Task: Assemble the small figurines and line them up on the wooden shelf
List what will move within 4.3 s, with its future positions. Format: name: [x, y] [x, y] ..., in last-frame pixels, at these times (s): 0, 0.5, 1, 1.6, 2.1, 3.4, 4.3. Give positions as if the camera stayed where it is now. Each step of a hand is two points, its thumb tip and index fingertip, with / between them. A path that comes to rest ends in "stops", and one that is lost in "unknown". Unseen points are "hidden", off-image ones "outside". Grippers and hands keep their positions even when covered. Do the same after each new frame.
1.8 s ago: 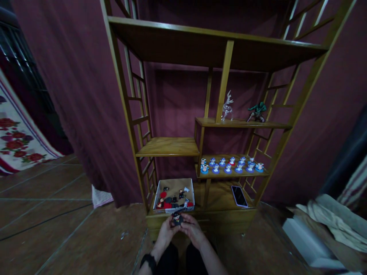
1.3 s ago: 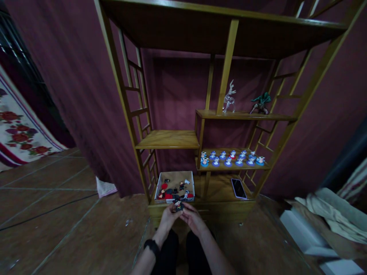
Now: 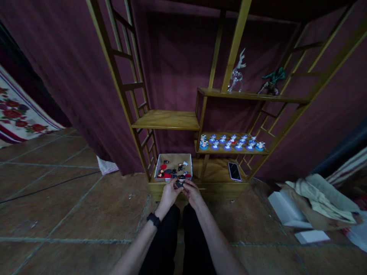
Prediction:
small black-haired figurine in red and black outfit on a round base: [180, 182] [177, 181] [173, 179] [165, 173] [165, 172] [178, 150] [181, 125]
left hand: [182, 188]/[180, 180] [177, 187]/[177, 177] [176, 186]/[172, 175] [165, 181]/[165, 174] [169, 181]/[165, 172] [182, 159]/[178, 151] [187, 134]/[185, 129]
right hand: [184, 185]/[185, 181] [178, 184]/[178, 178] [176, 182]/[177, 175] [169, 178]/[170, 170] [172, 177]/[171, 170] [185, 155]/[184, 150] [190, 158]/[190, 153]

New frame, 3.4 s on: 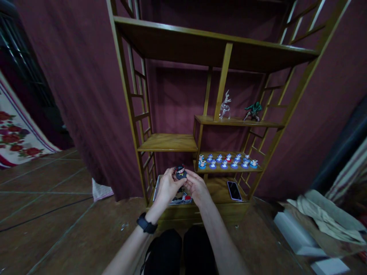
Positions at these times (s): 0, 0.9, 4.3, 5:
small black-haired figurine in red and black outfit on a round base: [181, 171] [182, 148] [190, 138] [190, 138]
left hand: [184, 179]/[181, 171] [188, 157]/[187, 152] unknown
right hand: [187, 176]/[186, 171] [192, 178]/[191, 174] [196, 221]/[195, 220] [192, 204]/[191, 203]

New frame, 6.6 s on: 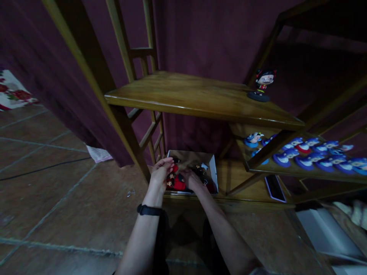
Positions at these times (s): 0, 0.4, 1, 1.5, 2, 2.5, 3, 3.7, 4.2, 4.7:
small black-haired figurine in dark outfit: [197, 173] [197, 173] [197, 173] [198, 170] [200, 165] [197, 165] [197, 164] [194, 167] [195, 169] [196, 172]
dark round figurine base: [181, 177] [193, 169] [171, 160] [170, 160] [179, 163] [189, 167] [191, 169] [192, 173] [193, 174] [194, 178]
left hand: [173, 162]/[172, 160] [185, 167]/[184, 166] [170, 160]/[169, 158] [170, 162]/[170, 158] [179, 164]/[178, 161] [188, 168]/[188, 166] [190, 168]/[189, 168] [189, 168]/[187, 170] [190, 170]/[189, 172] [194, 174]/[192, 174]
right hand: [183, 181]/[177, 175] [195, 169]/[192, 167] [204, 170]/[201, 167] [201, 167]/[201, 163] [202, 166]/[201, 160] [197, 166]/[199, 156] [197, 166]/[198, 157] [196, 171]/[193, 160] [197, 173]/[194, 163] [198, 176]/[194, 167]

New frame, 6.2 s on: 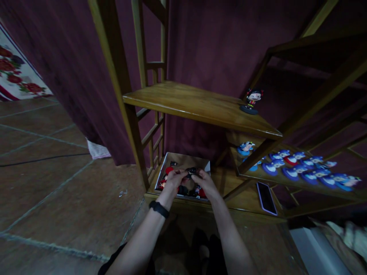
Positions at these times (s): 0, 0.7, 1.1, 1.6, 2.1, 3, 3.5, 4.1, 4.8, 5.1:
small black-haired figurine in dark outfit: [193, 172] [199, 176] [200, 180] [201, 184] [198, 185] [197, 220] [199, 236] [196, 248] stops
dark round figurine base: [189, 174] hidden hidden hidden hidden [195, 233] [197, 248] [189, 250] hidden hidden
left hand: [188, 173]/[186, 172] [191, 180]/[194, 169] [192, 185]/[196, 172] [200, 188]/[199, 185] [197, 187]/[195, 184] [195, 232]/[191, 224] [200, 249]/[196, 232] [192, 257]/[196, 240] [187, 257]/[194, 233] [185, 258]/[195, 234]
right hand: [192, 176]/[193, 173] [195, 178]/[197, 173] [196, 182]/[198, 176] [202, 191]/[202, 189] [201, 187]/[201, 186] [199, 235]/[199, 230] [203, 252]/[203, 242] [197, 257]/[199, 244] stops

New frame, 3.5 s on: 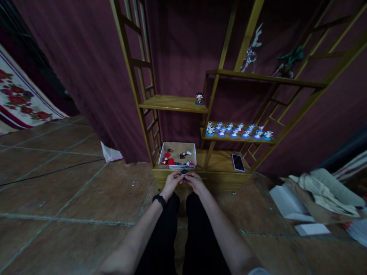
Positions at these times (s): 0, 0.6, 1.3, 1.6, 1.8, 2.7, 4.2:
left hand: [185, 177]/[184, 174] [181, 181]/[182, 175] [178, 181]/[181, 172] [177, 182]/[182, 172] [177, 182]/[181, 172] [181, 177]/[181, 176] [182, 179]/[180, 176]

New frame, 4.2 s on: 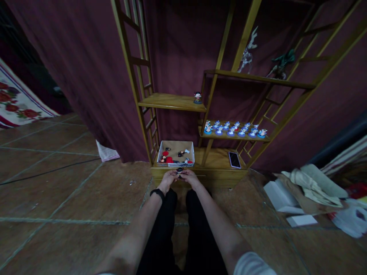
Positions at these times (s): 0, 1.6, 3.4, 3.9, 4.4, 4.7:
small black-haired figurine in dark outfit: [180, 170] [184, 174] [180, 174] [182, 178] [181, 177] hidden

